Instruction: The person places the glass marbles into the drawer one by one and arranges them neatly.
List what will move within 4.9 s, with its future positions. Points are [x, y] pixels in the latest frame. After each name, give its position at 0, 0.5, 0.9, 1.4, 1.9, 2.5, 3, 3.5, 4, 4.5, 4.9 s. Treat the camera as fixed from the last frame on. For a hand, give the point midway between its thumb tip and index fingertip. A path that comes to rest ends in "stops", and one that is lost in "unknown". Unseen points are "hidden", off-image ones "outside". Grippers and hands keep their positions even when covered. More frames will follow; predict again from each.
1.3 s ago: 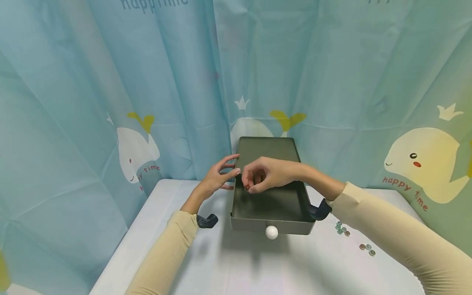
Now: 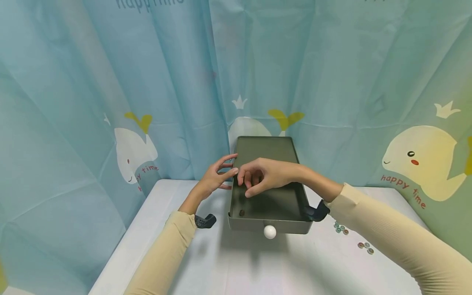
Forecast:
right hand: [244, 192] [249, 192] [254, 191] [262, 187] [281, 184] [306, 180] [328, 180] [343, 193] [356, 211] [367, 230] [368, 239]

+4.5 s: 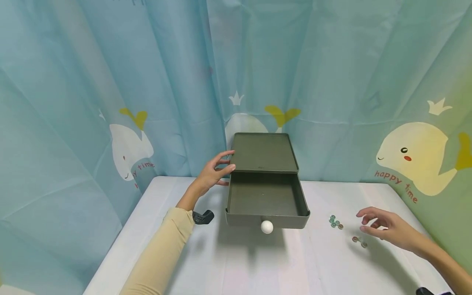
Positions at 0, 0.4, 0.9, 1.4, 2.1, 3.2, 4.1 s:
pale blue glass marble: [361, 239] [361, 239] [361, 239] [361, 237] [361, 238] [361, 234] [354, 199]
right hand: [361, 225] [362, 234] [361, 239] [360, 240] [361, 242] [362, 235] [355, 202]

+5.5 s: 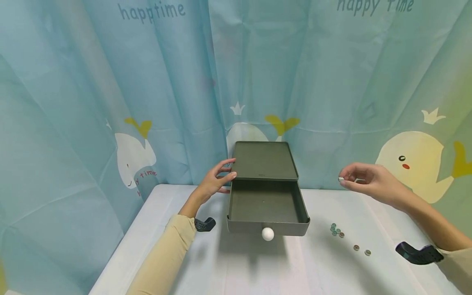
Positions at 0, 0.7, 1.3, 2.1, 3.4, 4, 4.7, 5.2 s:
pale blue glass marble: [341, 179] [315, 170] [283, 169] [248, 179] [240, 186] [242, 213] hidden hidden
right hand: [342, 184] [318, 174] [285, 172] [250, 182] [242, 188] [240, 186] [246, 184] [259, 181]

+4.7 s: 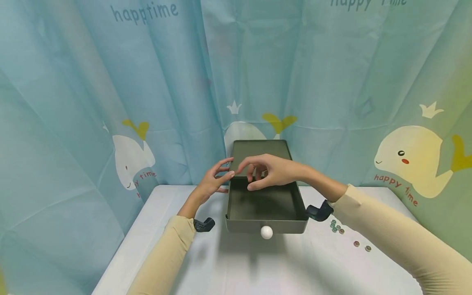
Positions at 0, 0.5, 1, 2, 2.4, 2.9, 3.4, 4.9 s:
right hand: [243, 183] [256, 180] [268, 178] [321, 179] [334, 188] [341, 201] [344, 214] [341, 231]

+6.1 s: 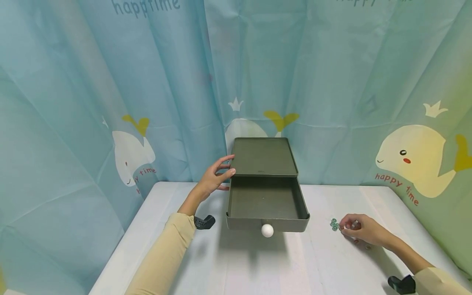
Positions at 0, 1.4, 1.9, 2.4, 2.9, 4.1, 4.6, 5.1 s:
reddish-brown glass marble: [342, 229] [343, 219] [341, 212] [341, 197] [342, 181] [324, 166] [307, 162] [286, 161]
right hand: [342, 232] [345, 223] [342, 216] [342, 202] [343, 187] [327, 172] [310, 166] [288, 166]

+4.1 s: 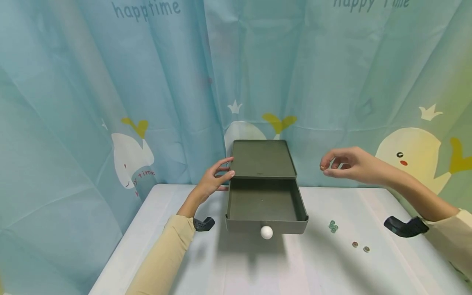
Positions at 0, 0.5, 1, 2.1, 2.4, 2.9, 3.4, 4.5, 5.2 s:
reddish-brown glass marble: [322, 168] [306, 164] [284, 163] [245, 170] [243, 171] [242, 180] [233, 209] hidden hidden
right hand: [325, 173] [309, 168] [287, 168] [245, 174] [244, 176] [244, 177] [243, 175] [251, 173] [278, 171]

